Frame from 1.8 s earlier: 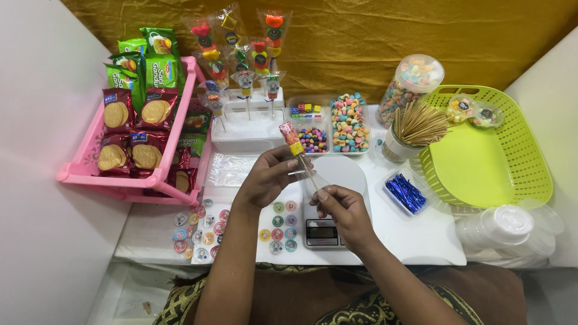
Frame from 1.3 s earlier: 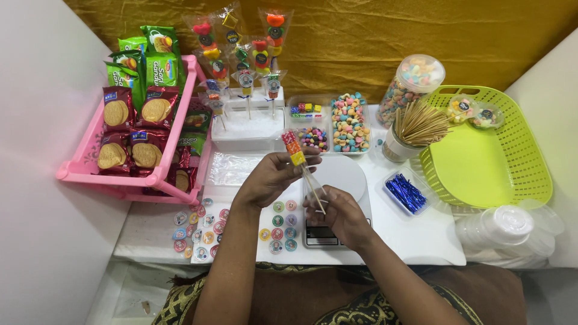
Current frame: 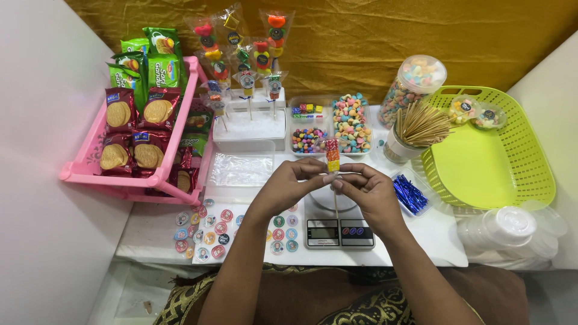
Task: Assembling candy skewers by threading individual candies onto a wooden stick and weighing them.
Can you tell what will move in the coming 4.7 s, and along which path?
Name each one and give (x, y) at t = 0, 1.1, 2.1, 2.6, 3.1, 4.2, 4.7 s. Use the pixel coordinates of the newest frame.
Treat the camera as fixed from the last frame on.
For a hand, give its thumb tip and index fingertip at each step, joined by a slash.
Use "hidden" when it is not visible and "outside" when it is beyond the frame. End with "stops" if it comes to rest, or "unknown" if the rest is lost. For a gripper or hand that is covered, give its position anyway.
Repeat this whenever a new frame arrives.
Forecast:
candy skewer in clear wrapper: (333, 165) (331, 164) (331, 156) (327, 154) (313, 145) (320, 148) (321, 149)
left hand: (334, 180)/(336, 170) (335, 175)/(340, 167) (342, 164)/(345, 161) (333, 161)/(342, 166) (317, 152)/(326, 159) (323, 156)/(332, 163) (324, 156)/(333, 163)
right hand: (334, 183)/(338, 168) (331, 184)/(328, 179) (334, 182)/(331, 176) (329, 180)/(328, 174) (410, 194)/(405, 188) (409, 185)/(406, 180) (412, 186)/(407, 179)

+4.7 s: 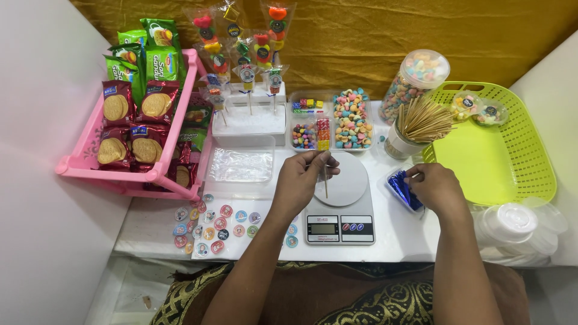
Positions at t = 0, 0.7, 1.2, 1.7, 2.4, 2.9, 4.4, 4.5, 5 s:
candy skewer in clear wrapper: (323, 145) (324, 145) (325, 145) (320, 141) (337, 146) (345, 151) (354, 156) stops
blue metallic twist tie: hidden hidden hidden (405, 168) (349, 165) (336, 164) stops
left hand: (327, 152)/(335, 160) (329, 152)/(336, 160) (329, 152)/(337, 161) (318, 149)/(332, 160) (330, 159)/(347, 163) (335, 168)/(339, 161) (342, 163)/(348, 170) stops
right hand: (414, 183)/(409, 176) (409, 185)/(403, 171) (412, 182)/(408, 167) (411, 175)/(406, 164) (361, 168)/(351, 158) (351, 165)/(361, 138) (354, 162)/(369, 144) (353, 160)/(372, 147) (354, 164)/(359, 163)

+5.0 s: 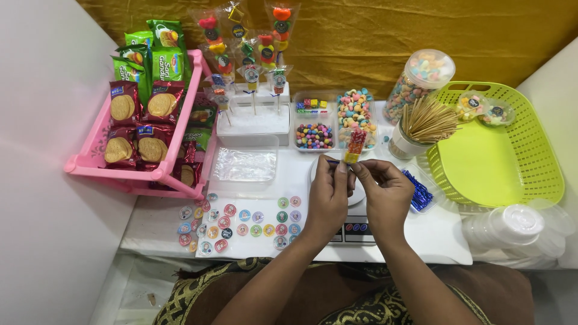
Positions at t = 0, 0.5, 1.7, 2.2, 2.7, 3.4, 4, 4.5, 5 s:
blue metallic twist tie: (337, 162) (337, 162) (340, 160) (338, 159) (337, 162) (338, 163) (352, 167) stops
left hand: (340, 164)/(346, 171) (339, 163)/(344, 173) (339, 166)/(344, 166) (340, 165)/(347, 159) (339, 168)/(345, 163) (344, 165)/(350, 168) (346, 161)/(354, 163) (334, 161)/(343, 160) (338, 160)/(345, 159)
right hand: (355, 165)/(360, 164) (354, 164)/(352, 161) (351, 166)/(345, 160) (350, 165)/(346, 156) (343, 169)/(344, 154) (354, 162)/(351, 162) (365, 160)/(365, 168) (346, 170)/(350, 161) (353, 166)/(346, 165)

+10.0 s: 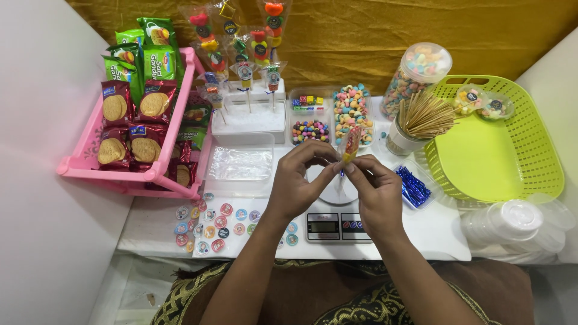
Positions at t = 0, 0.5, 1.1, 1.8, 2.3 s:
blue metallic twist tie: (342, 166) (338, 168) (331, 172) (336, 168) (338, 158)
left hand: (342, 164)/(339, 157) (337, 166)/(337, 161) (327, 169)/(331, 164) (329, 162)/(329, 167) (335, 156)/(334, 153)

